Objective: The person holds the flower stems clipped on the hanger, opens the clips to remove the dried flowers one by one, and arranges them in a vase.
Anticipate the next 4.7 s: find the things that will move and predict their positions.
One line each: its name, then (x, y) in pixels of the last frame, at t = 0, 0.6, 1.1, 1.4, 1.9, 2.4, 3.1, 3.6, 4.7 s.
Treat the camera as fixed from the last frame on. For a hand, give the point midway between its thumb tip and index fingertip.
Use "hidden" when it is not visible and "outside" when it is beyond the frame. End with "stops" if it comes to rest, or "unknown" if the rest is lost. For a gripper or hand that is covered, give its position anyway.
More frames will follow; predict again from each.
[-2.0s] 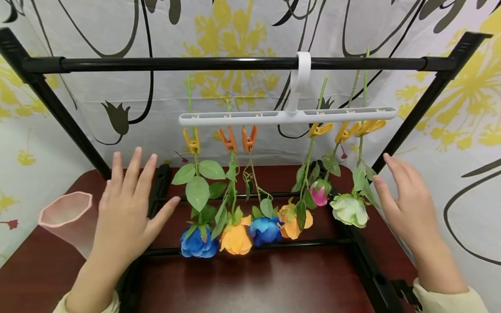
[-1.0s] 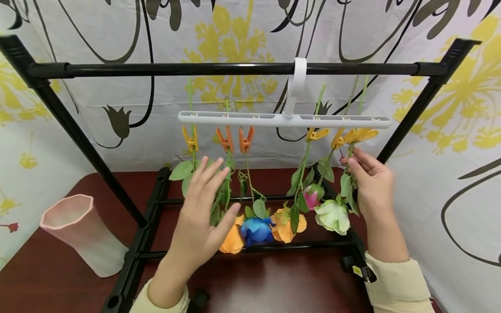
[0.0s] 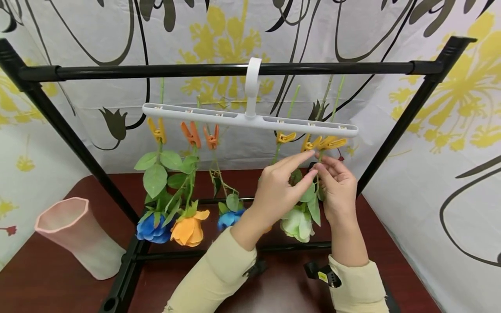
pale green rose: (315, 181) (318, 203) (317, 207) (319, 208) (330, 191) (329, 187) (340, 189) (339, 191) (254, 217)
yellow clip: (332, 143) (340, 143) (342, 144) (343, 143) (340, 147) (340, 145) (349, 142) (356, 146) (356, 146)
left hand: (321, 163) (348, 149) (352, 151) (351, 151) (348, 154) (350, 150) (357, 149) (338, 167) (251, 209)
right hand: (322, 160) (330, 161) (331, 160) (334, 161) (337, 164) (335, 167) (351, 174) (343, 183) (263, 221)

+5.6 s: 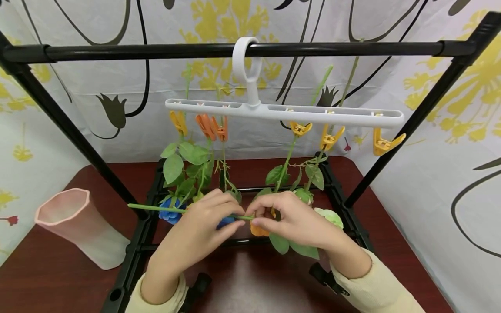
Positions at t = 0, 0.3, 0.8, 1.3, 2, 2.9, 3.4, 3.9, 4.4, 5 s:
pale green rose: (249, 217) (250, 219) (253, 212) (239, 196) (209, 158) (151, 126) (120, 127) (102, 139) (93, 145) (93, 163)
left hand: (250, 223) (248, 222) (233, 211) (214, 194) (179, 163) (114, 148) (101, 151) (96, 164) (95, 176) (97, 188)
right hand: (253, 221) (252, 222) (292, 192) (331, 160) (312, 165) (315, 164) (316, 164) stops

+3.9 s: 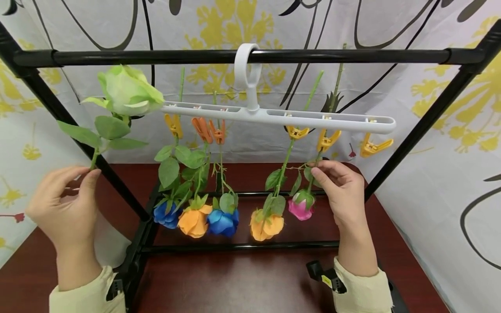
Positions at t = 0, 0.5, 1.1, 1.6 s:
pale green rose: (104, 141) (95, 147) (94, 165) (92, 174)
left hand: (97, 166) (96, 178) (97, 190) (93, 193)

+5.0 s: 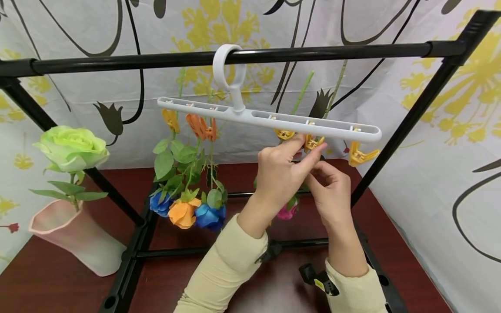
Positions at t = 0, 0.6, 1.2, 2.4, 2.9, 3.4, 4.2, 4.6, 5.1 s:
pink rose: (296, 198) (316, 163) (346, 159) (279, 183) (257, 203) (250, 213) (250, 218) (250, 216) (238, 213)
white clip hanger: (240, 115) (228, 116) (224, 116) (233, 116) stops
yellow clip: (313, 143) (306, 141) (304, 137) (311, 137) stops
left hand: (324, 148) (317, 144) (316, 140) (224, 182) (228, 194) (254, 212) (255, 224) (255, 224) (235, 221)
right hand: (305, 169) (318, 162) (342, 160) (285, 188) (264, 209) (258, 218) (259, 224) (259, 221) (290, 171)

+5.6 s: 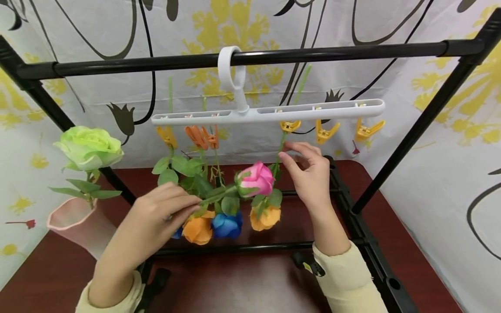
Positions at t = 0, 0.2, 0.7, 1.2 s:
pink rose: (213, 198) (199, 189) (154, 170) (122, 144)
left hand: (208, 207) (191, 201) (144, 177) (113, 157)

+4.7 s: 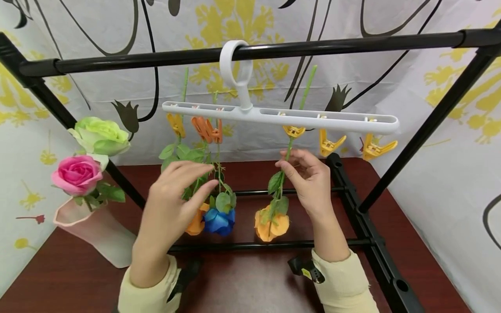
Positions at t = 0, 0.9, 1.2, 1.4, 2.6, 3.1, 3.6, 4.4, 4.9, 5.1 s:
orange rose: (282, 178) (283, 179) (280, 185) (280, 187) (325, 172) (342, 177) (320, 185) (289, 205) (271, 217) (268, 221)
white clip hanger: (246, 113) (246, 113) (251, 113) (250, 113) (274, 111) (269, 108) stops
yellow clip: (294, 131) (294, 131) (297, 132) (297, 132) (316, 128) (314, 128) (324, 126) (320, 128) stops
left hand: (221, 177) (298, 136) (308, 135) (308, 133) (327, 128) (325, 128) (323, 138) (288, 203) (271, 220) (269, 224)
right hand: (286, 160) (289, 159) (289, 159) (290, 158) (326, 156) (343, 174) (320, 189) (290, 209) (271, 210) (267, 211)

